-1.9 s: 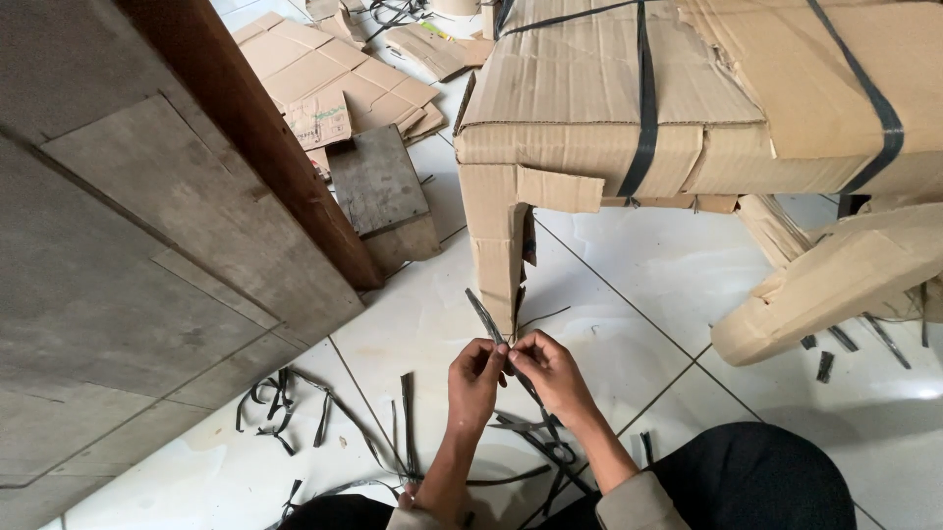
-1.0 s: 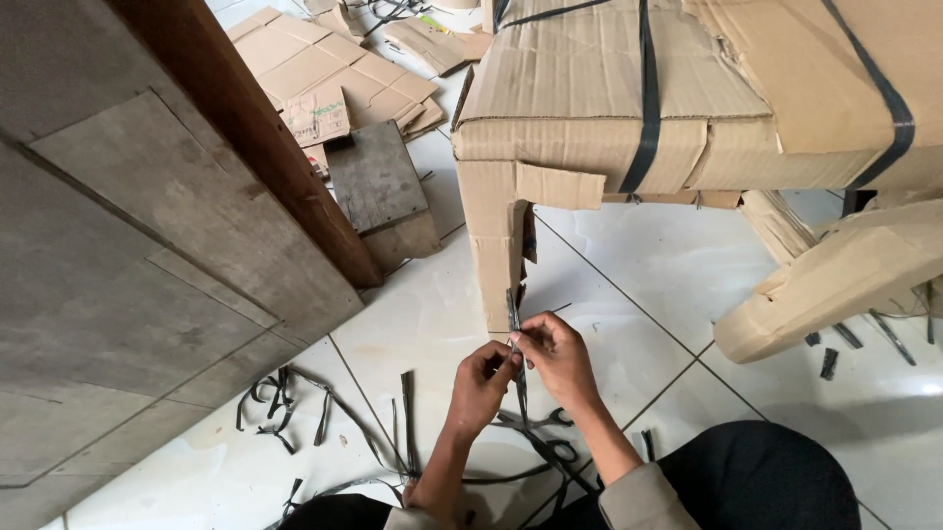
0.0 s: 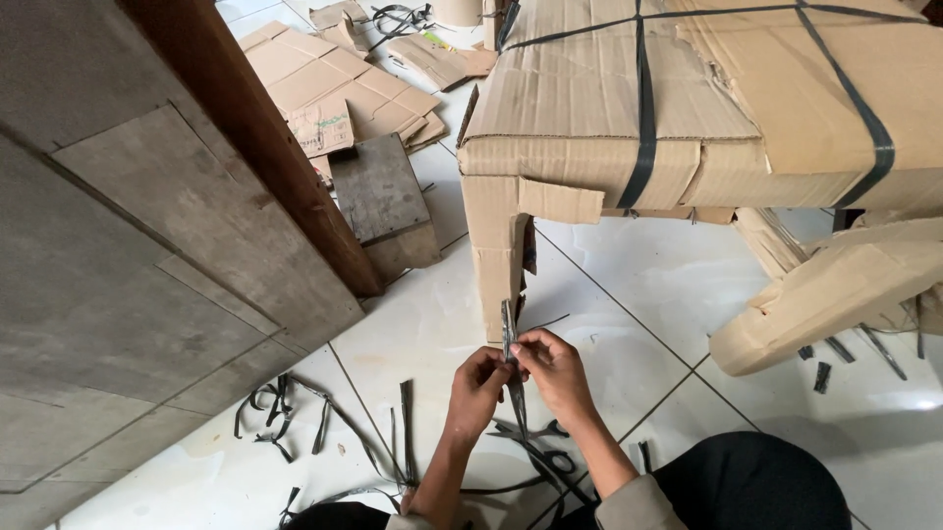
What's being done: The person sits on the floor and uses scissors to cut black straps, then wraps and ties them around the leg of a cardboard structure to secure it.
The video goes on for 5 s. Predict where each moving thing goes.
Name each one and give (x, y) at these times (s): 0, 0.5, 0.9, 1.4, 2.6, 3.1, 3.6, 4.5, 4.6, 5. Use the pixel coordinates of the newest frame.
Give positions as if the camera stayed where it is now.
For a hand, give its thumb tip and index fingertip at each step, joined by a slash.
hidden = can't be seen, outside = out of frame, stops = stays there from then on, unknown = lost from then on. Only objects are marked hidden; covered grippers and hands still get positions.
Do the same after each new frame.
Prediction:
long black strap: (517, 397) (510, 396) (512, 402) (466, 382) (347, 397) stops
thin black strap strip: hidden hidden (517, 343) (611, 295) (606, 288) (521, 281) (506, 283) (509, 326) (512, 327) (509, 342)
left hand: (505, 370)/(509, 368) (502, 359)/(502, 359) (490, 353)/(495, 355) (466, 392)/(464, 394) (464, 313)/(480, 315) (487, 264)/(500, 260) (476, 284)/(482, 307) (489, 335)/(499, 338) (491, 337)/(503, 340) (496, 360)/(497, 359)
right hand: (516, 350)/(513, 349) (514, 362)/(513, 355) (524, 351)/(518, 350) (609, 301)/(605, 297) (614, 299)/(610, 296) (527, 293)/(510, 296) (530, 284)/(512, 302) (530, 320)/(525, 319) (525, 322)/(525, 319) (523, 333)/(521, 322)

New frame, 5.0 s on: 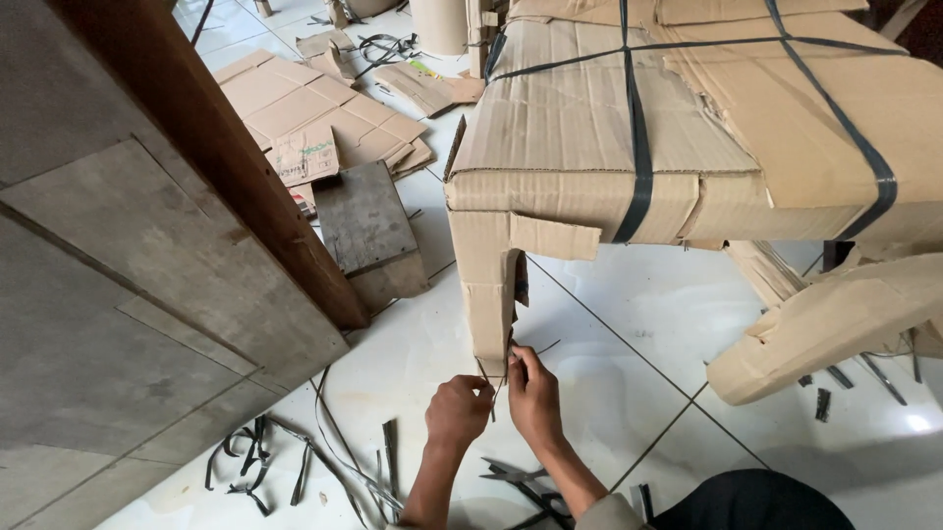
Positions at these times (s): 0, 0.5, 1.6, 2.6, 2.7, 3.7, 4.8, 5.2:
left hand: (485, 395)/(487, 393) (484, 362)/(500, 362) (493, 367)/(501, 369) (496, 363)/(497, 372) (498, 365)/(498, 373) (502, 370)/(503, 373) (491, 372)/(494, 378) (501, 379)/(514, 370)
right hand: (513, 367)/(510, 356) (511, 382)/(506, 364) (504, 370)/(501, 382) (512, 358)/(515, 376) (509, 358)/(511, 375) (517, 353)/(508, 365) (515, 336)/(505, 341) (519, 353)/(506, 354)

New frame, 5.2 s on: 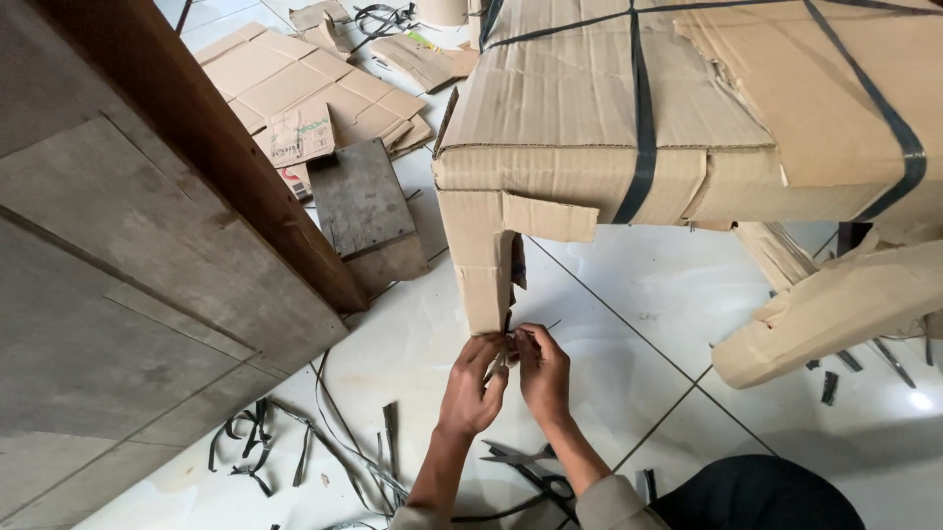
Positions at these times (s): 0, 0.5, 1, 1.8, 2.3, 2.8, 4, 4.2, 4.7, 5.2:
left hand: (503, 361)/(517, 352) (509, 349)/(509, 333) (505, 342)/(508, 336) (495, 352)/(491, 332) (505, 355)/(499, 338) (494, 363)/(495, 349) (483, 342)/(487, 359) (489, 347)/(493, 351) (498, 350)/(508, 358) (488, 355)/(498, 377)
right hand: (522, 334)/(509, 335) (512, 353)/(513, 338) (513, 341)/(507, 343) (506, 354)/(500, 339) (511, 340)/(504, 340) (512, 351)/(510, 343) (520, 323)/(522, 335) (523, 334)/(516, 336) (497, 393)/(497, 369) (532, 453)/(538, 421)

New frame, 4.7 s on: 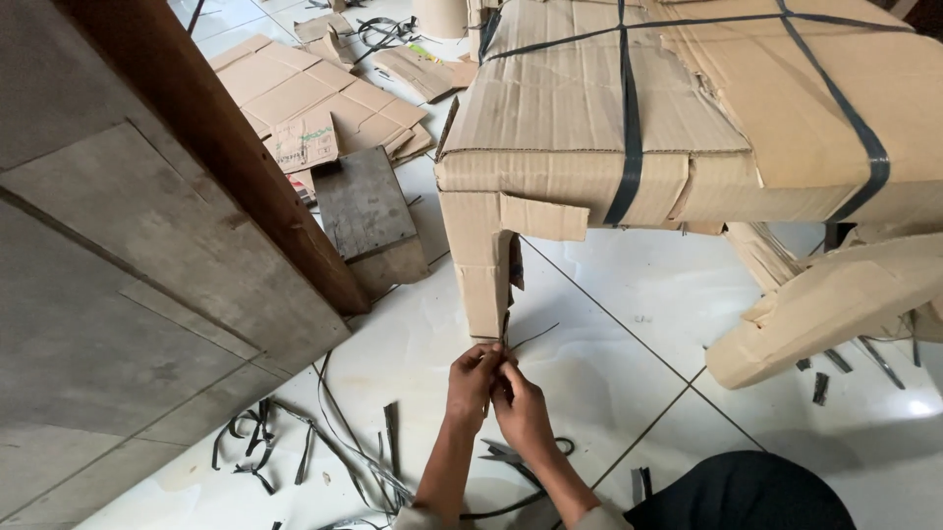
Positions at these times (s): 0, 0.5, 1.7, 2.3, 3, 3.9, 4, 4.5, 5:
long black strap: (336, 423) (336, 423) (336, 423) (336, 423) (336, 423) (299, 373) (305, 382) stops
short black strap: (337, 445) (337, 445) (450, 413) (512, 377) (541, 348) (428, 438) (432, 412) (540, 391) (515, 388)
left hand: (496, 350)/(505, 358) (486, 354)/(496, 376) (408, 370)/(401, 367) (472, 365)/(488, 370) (418, 371)/(402, 388) (355, 385)/(311, 377) (391, 375)/(371, 352) (490, 429)/(484, 439) (498, 382)/(510, 358)
right hand: (494, 391)/(494, 368) (529, 453)/(535, 422) (492, 435)/(491, 444) (530, 375)/(517, 369) (606, 328)/(597, 328) (455, 452)/(456, 452) (465, 423)/(464, 420) (604, 325)/(605, 331) (505, 362)/(507, 350)

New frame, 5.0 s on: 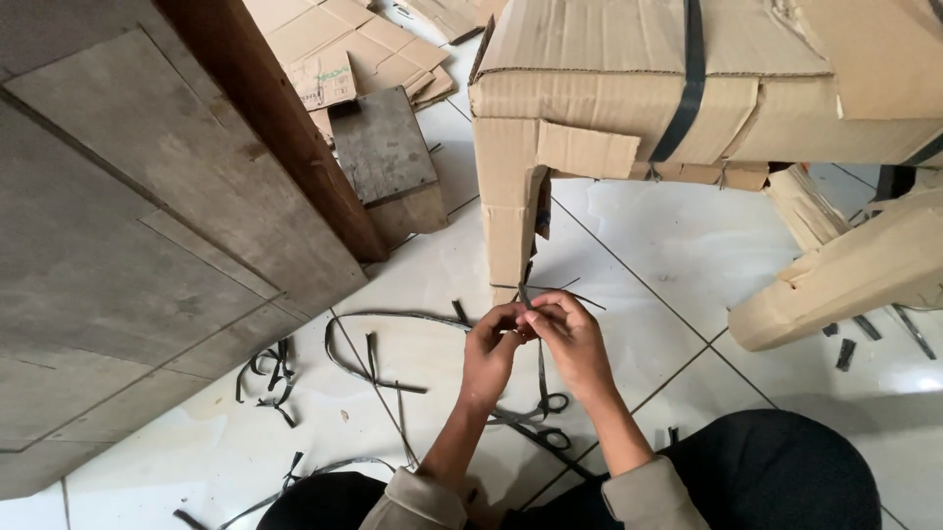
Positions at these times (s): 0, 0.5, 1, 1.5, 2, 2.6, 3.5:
short black strap: (538, 342) (529, 354) (532, 358) (531, 362) (531, 357) (531, 361) (547, 346)
left hand: (520, 335)/(533, 312) (506, 305)/(509, 306) (515, 308)/(509, 306) (518, 308)/(515, 307) (528, 319)/(523, 320) (523, 323)/(525, 327) (511, 350)/(517, 350)
right hand: (528, 316)/(530, 304) (520, 328)/(514, 317) (520, 331)/(519, 332) (525, 322)/(523, 325) (530, 315)/(529, 305) (529, 312)/(527, 314) (588, 286)/(586, 289)

